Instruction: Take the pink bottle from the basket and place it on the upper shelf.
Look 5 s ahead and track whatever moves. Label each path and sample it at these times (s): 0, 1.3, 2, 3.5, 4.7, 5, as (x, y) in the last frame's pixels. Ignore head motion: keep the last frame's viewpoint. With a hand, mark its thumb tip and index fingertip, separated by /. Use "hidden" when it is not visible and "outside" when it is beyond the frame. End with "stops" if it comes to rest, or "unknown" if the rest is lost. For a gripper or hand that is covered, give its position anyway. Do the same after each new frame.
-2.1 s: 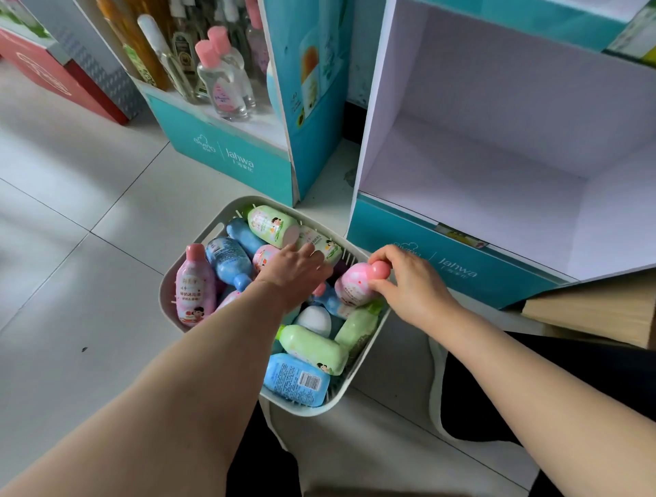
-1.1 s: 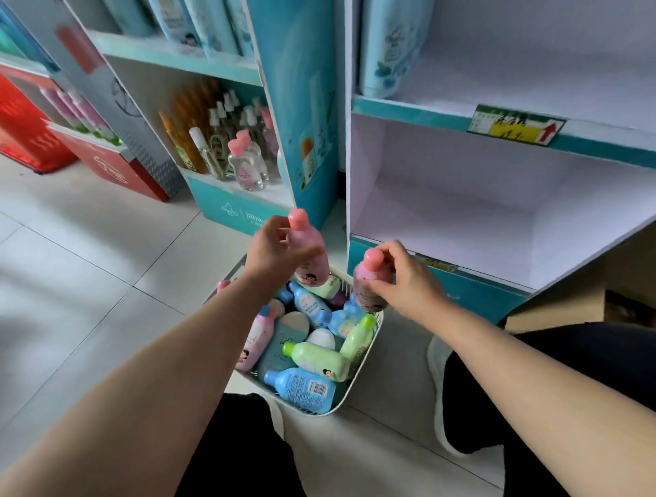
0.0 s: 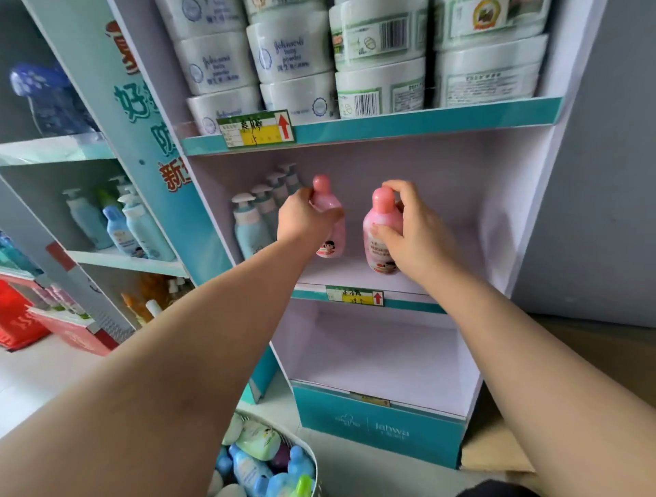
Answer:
small pink bottle: (382, 233) (377, 237) (378, 236) (323, 217) stops
small pink bottle: (328, 218) (326, 196) (323, 197) (321, 189) stops
left hand: (341, 206)/(323, 196) (331, 205)/(310, 195) (329, 238)/(333, 211) (215, 338)/(224, 329) (197, 369)/(210, 352) (164, 426)/(174, 407)
right hand: (381, 221)/(386, 187) (374, 229)/(382, 192) (373, 230)/(384, 192) (311, 204)/(319, 191) (276, 277)/(274, 262) (241, 391)/(239, 373)

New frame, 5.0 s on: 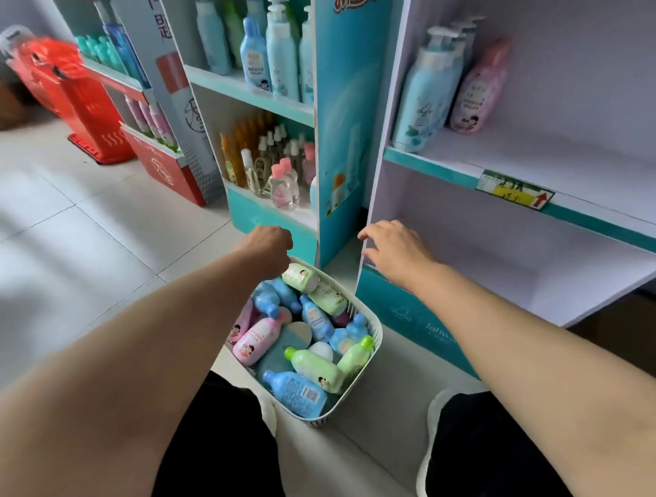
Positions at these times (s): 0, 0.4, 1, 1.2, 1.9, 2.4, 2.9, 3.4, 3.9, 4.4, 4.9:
small pink bottle: (241, 323) (241, 323) (241, 323) (241, 323) (231, 321) (254, 280) (429, 199) (500, 104) (487, 109) (480, 108) (492, 83)
small pink bottle: (259, 338) (259, 338) (259, 338) (259, 338) (263, 344) (319, 300) (485, 232) (579, 128) (550, 146) (548, 148) (489, 123)
left hand: (284, 252)/(290, 241) (239, 279)/(246, 275) (244, 277)/(248, 266) (244, 284)/(251, 275) (231, 291)/(234, 290) (259, 260)/(256, 254) (444, 160)/(434, 142) (511, 57)/(510, 61) (499, 61)/(490, 74) (498, 59)/(486, 60) (464, 63)/(475, 70)
right hand: (363, 244)/(360, 230) (332, 306)/(329, 294) (297, 318)/(291, 311) (288, 322)/(283, 310) (273, 327)/(277, 319) (318, 278)/(311, 263) (515, 181)/(502, 170) (634, 66)/(621, 52) (582, 97)/(578, 81) (581, 102)/(578, 80) (519, 77)/(521, 54)

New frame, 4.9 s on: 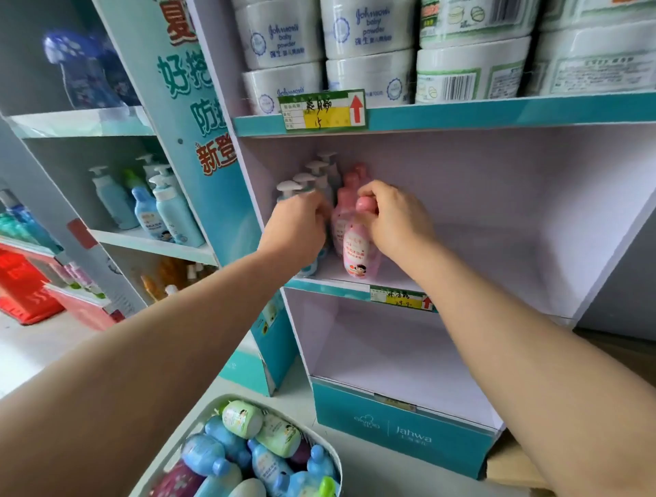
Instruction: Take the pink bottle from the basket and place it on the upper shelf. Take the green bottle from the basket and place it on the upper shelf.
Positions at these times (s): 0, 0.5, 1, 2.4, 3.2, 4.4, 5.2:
small pink bottle: (361, 241) (339, 244) (338, 246) (343, 261) stops
small green bottle: outside outside outside outside (277, 490) (348, 452) (376, 466)
small green bottle: outside outside outside outside outside outside (295, 425)
left hand: (310, 209)/(326, 209) (236, 277)/(258, 274) (238, 283)/(257, 280) (183, 481)/(187, 472) (231, 465)/(236, 461) outside/(304, 480) (297, 371)/(277, 361)
right hand: (363, 208)/(359, 189) (333, 211)/(330, 200) (333, 214)/(330, 198) outside (261, 490)/(261, 461) (334, 437)/(332, 410) (363, 423)/(362, 391)

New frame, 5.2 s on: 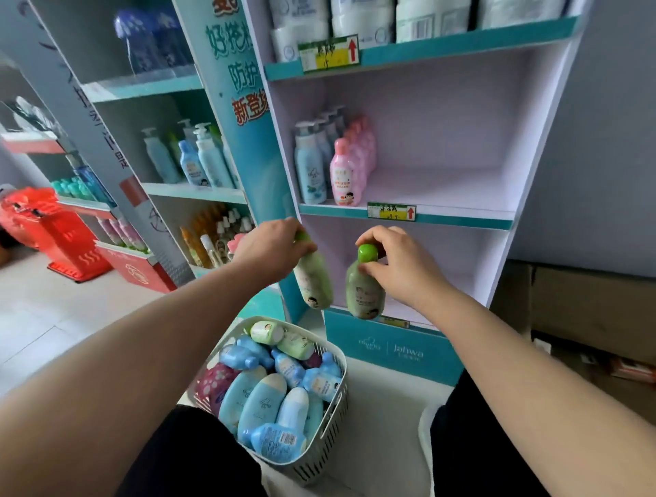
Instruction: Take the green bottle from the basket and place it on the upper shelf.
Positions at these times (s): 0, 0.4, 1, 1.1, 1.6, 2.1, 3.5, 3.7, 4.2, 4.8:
small green bottle: (365, 284) (420, 184) (435, 157) (434, 158) (431, 158) (431, 159) (388, 161) (390, 155) stops
small green bottle: (312, 273) (395, 149) (408, 134) (405, 137) (403, 139) (403, 140) (396, 123) stops
left hand: (313, 238)/(299, 237) (387, 131)/(366, 133) (410, 113)/(388, 110) (407, 115)/(387, 111) (409, 115)/(389, 117) (411, 116)/(393, 121) (313, 237)/(313, 233) (320, 243)/(319, 240) (334, 248)/(334, 247) (330, 250)/(330, 249)
right hand: (357, 262)/(357, 243) (420, 155)/(422, 134) (434, 135)/(437, 120) (432, 138)/(434, 121) (428, 136)/(432, 121) (427, 136)/(431, 121) (387, 135)/(393, 122) (394, 126)/(398, 119) (382, 148)/(414, 119) (392, 177)/(425, 146)

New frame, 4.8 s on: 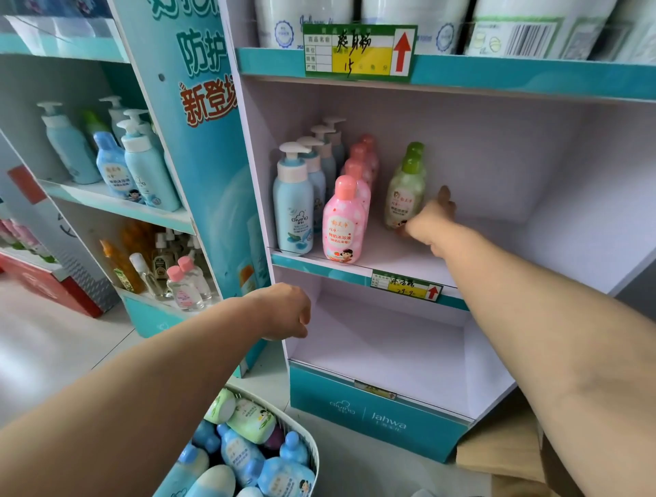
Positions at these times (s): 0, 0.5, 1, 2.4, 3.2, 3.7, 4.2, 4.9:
small green bottle: (219, 406) (219, 406) (219, 406) (234, 418) (277, 414) (277, 430) (284, 458) (343, 377)
small green bottle: (251, 420) (251, 420) (251, 420) (251, 420) (256, 425) (255, 436) (224, 429) (297, 350)
left hand: (311, 328)/(310, 320) (297, 265)/(296, 267) (193, 376)/(191, 369) (170, 410)/(183, 408) (221, 405)/(215, 406) (227, 428)/(222, 434) (206, 400)/(205, 390) (282, 309)/(284, 305)
right hand: (398, 226)/(443, 191) (371, 172)/(353, 173) (265, 348)/(241, 352) (218, 444)/(238, 394) (260, 426)/(270, 383) (259, 438)/(271, 399) (267, 480)/(278, 416) (330, 388)/(337, 329)

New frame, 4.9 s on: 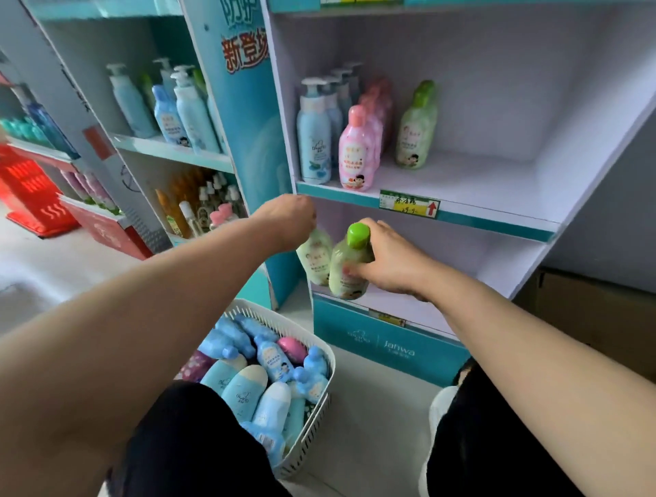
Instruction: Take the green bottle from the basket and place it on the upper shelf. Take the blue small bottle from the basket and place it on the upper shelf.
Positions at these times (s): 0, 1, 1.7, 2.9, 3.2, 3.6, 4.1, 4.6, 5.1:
small green bottle: (351, 263) (454, 209) (447, 191) (409, 152) (408, 151) (408, 157) (409, 162) (409, 162) hidden
small green bottle: (317, 254) (411, 148) (409, 149) (419, 118) (419, 118) (419, 118) (419, 118) hidden hidden
left hand: (304, 215)/(306, 217) (417, 101)/(418, 87) (418, 102)/(424, 92) (349, 135)/(361, 117) (344, 144)/(358, 126) (347, 156)/(362, 136) (319, 240)/(334, 235) (293, 366)/(301, 361) (295, 410)/(302, 402)
right hand: (339, 266)/(348, 228) (438, 205)/(451, 179) (435, 186)/(449, 159) (398, 148)/(426, 129) (398, 145)/(425, 129) (397, 151)/(432, 130) (360, 241)/(352, 225) (348, 364)/(337, 357) (347, 375)/(341, 366)

